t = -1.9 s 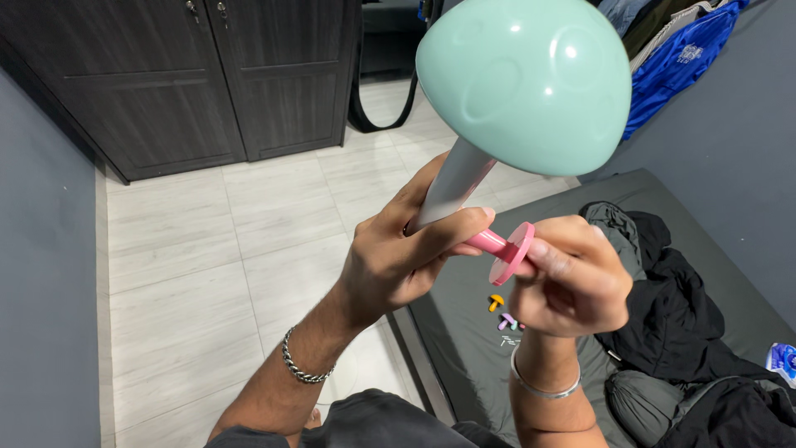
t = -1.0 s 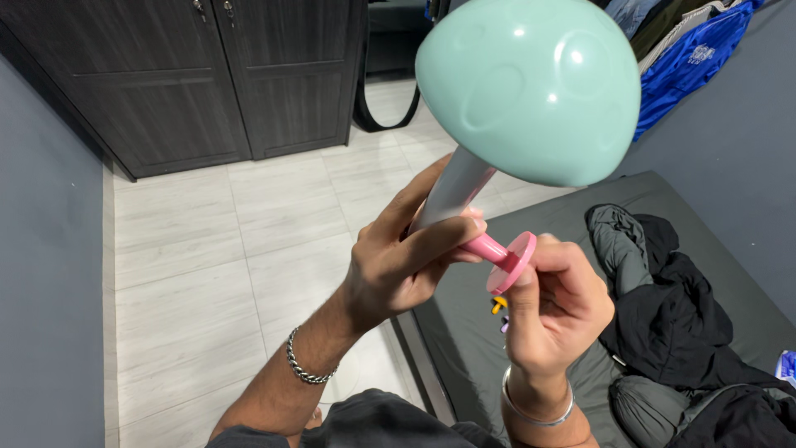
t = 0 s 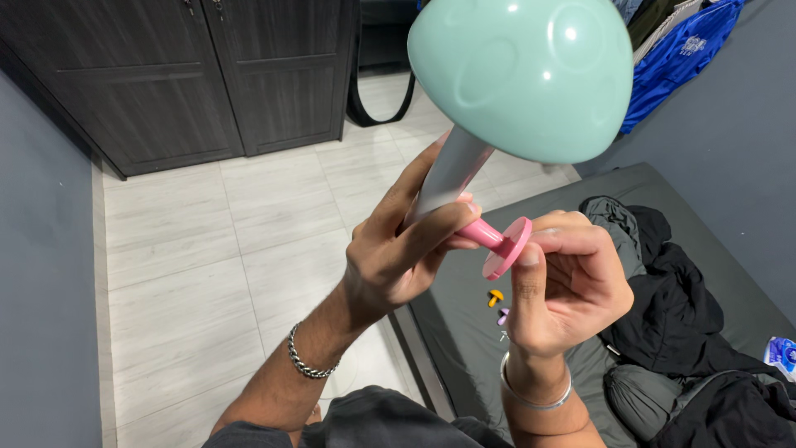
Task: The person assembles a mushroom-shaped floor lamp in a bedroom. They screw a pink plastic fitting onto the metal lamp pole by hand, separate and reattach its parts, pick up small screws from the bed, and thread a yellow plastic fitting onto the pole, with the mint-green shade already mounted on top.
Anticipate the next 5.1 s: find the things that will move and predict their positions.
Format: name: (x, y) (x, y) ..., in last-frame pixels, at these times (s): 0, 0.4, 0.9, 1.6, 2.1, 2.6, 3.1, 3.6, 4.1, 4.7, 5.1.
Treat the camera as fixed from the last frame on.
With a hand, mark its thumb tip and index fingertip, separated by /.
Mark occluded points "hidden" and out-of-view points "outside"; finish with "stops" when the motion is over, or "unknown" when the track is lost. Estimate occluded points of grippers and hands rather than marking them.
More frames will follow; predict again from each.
pink plastic peg with disc end: (501, 244) (501, 254) (496, 265) (504, 280) (507, 283) (489, 279) (485, 284) (486, 281) (489, 286) (496, 290) (487, 286)
left hand: (480, 235)/(474, 205) (487, 260)/(487, 218) (479, 253)/(474, 229) (485, 265)/(485, 249) (494, 277)/(496, 253) (474, 269)/(480, 245) (469, 270)/(473, 247) (461, 261)/(473, 244) (470, 274)/(472, 249) (477, 284)/(488, 259) (468, 280)/(477, 255)
right hand: (527, 242)/(533, 244) (514, 241)/(539, 256) (515, 241)/(532, 254) (502, 259)/(531, 275) (502, 258)/(524, 289) (485, 256)/(511, 277) (477, 266)/(517, 284) (496, 264)/(521, 283) (473, 277)/(514, 275) (506, 275)/(545, 273) (501, 284)/(512, 272)

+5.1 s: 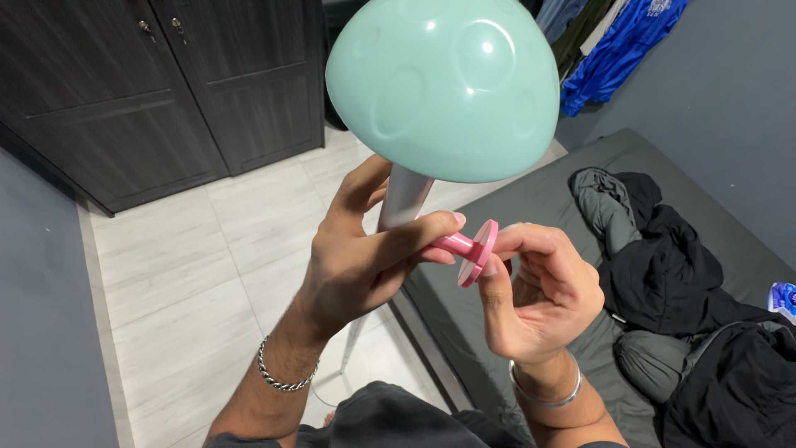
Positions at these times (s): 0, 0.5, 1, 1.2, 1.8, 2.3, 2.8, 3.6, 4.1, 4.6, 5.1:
pink plastic peg with disc end: (473, 251) (464, 238) (460, 230) (461, 229) (458, 231) (474, 228) (468, 239) (454, 247) (451, 245) (444, 243) (436, 235)
small metal hex key: hidden hidden (479, 239) (497, 238) (499, 216) hidden hidden (504, 191) (511, 233) (519, 279) (474, 252)
left hand: (453, 249)/(457, 219) (440, 238)/(443, 202) (438, 232)/(441, 194) (430, 227)/(439, 201) (429, 259)/(417, 204) (439, 247)/(439, 196) (431, 238)/(444, 197) (423, 240)/(429, 205) (415, 237)/(420, 200) (405, 220)/(420, 192) (415, 224)/(415, 189)
right hand: (487, 249)/(497, 234) (484, 237)/(494, 231) (486, 229)/(487, 231) (530, 230)/(525, 233) (531, 202)/(526, 198) (507, 239)/(483, 212) (433, 280)/(474, 215) (434, 263)/(472, 207) (473, 280)/(467, 247) (560, 287)/(571, 256) (485, 267)/(509, 254)

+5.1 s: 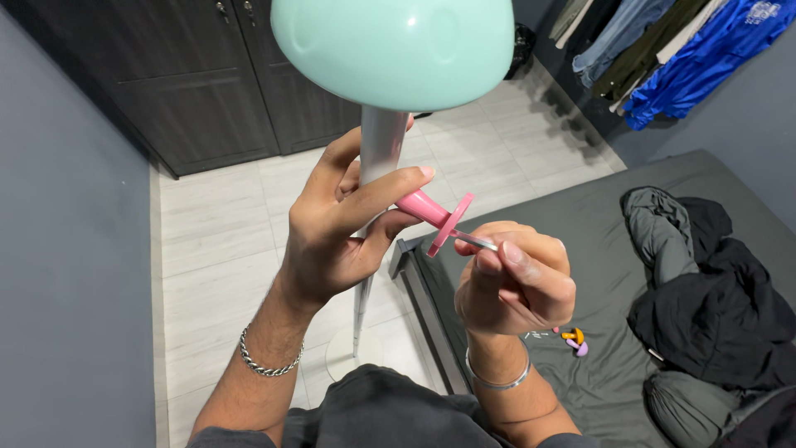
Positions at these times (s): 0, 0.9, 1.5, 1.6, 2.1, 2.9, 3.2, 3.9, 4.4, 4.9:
pink plastic peg with disc end: (442, 220) (415, 198) (424, 194) (423, 191) (430, 202) (420, 199) (417, 196) (443, 202) (451, 204) (439, 202)
small metal hex key: (476, 241) (434, 206) (438, 207) (440, 206) (451, 205) (435, 208) (435, 203) hidden hidden hidden
left hand: (426, 209)/(425, 174) (410, 197)/(406, 160) (415, 190)/(410, 156) (416, 190)/(412, 153) (418, 198)/(418, 165) (410, 196)/(409, 162) (407, 192)/(406, 160) (427, 196)/(432, 164) (436, 200)/(439, 171) (426, 196)/(431, 166)
right hand: (484, 257)/(510, 249) (422, 210)/(436, 208) (433, 199)/(443, 193) (445, 191)/(448, 194) (426, 209)/(469, 196) (439, 188)/(448, 195) (432, 193)/(451, 194) (449, 200)/(469, 218) (485, 204)/(485, 217) (455, 201)/(475, 218)

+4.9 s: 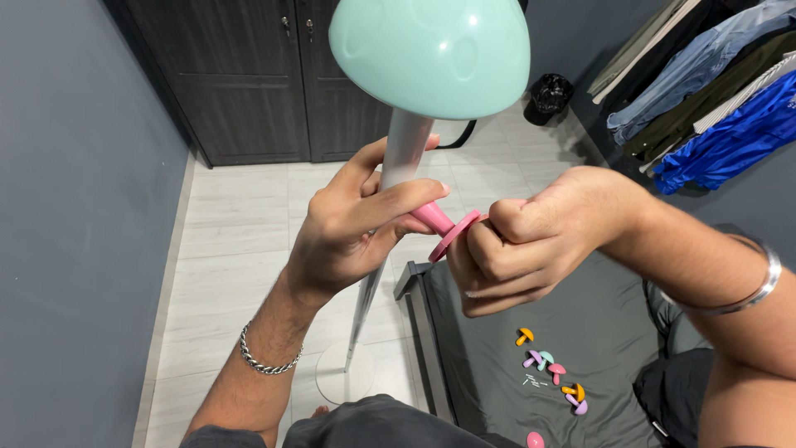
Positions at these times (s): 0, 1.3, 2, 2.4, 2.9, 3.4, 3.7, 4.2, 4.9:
pink plastic peg with disc end: (446, 229) (417, 239) (431, 266) (427, 253) (425, 244) (415, 241) (409, 245) (401, 255) (430, 297)
left hand: (434, 221)/(444, 192) (427, 238)/(433, 208) (436, 279)/(459, 237) (427, 269)/(445, 228) (420, 263)/(441, 220) (411, 242)/(431, 224) (411, 255)/(434, 224) (400, 262)/(421, 241) (384, 311)/(450, 245)
right hand: (462, 230)/(481, 251) (447, 246)/(439, 252) (458, 276)/(457, 288) (455, 257)/(477, 268) (454, 249)/(461, 259) (446, 278)/(442, 270) (425, 267)/(432, 274) (426, 259)/(445, 292) (437, 297)/(420, 319)

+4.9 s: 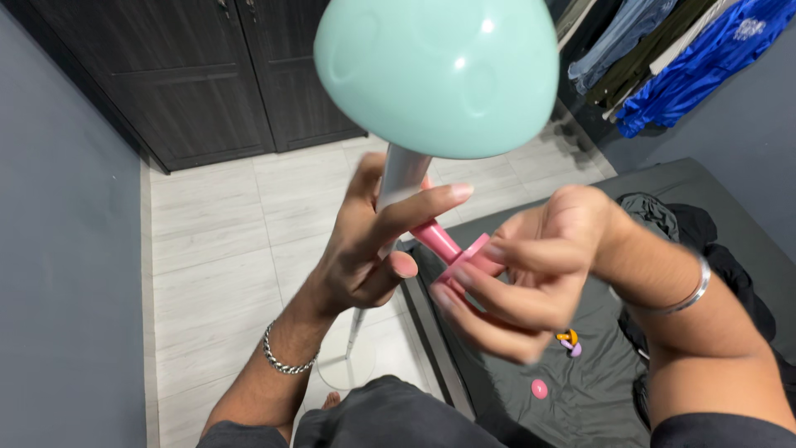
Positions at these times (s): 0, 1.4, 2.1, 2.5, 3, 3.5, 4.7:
pink dome-shaped plastic cap: (540, 388) (540, 388) (540, 388) (540, 388) (540, 388) (540, 388) (502, 384)
left hand: (404, 274)/(460, 193) (487, 411)/(484, 410) outside/(547, 439) outside/(404, 422) outside outside (451, 428)/(459, 428)
right hand: (457, 250)/(441, 277) (540, 417)/(540, 417) (477, 432)/(470, 406) outside outside outside (493, 394)/(495, 368)

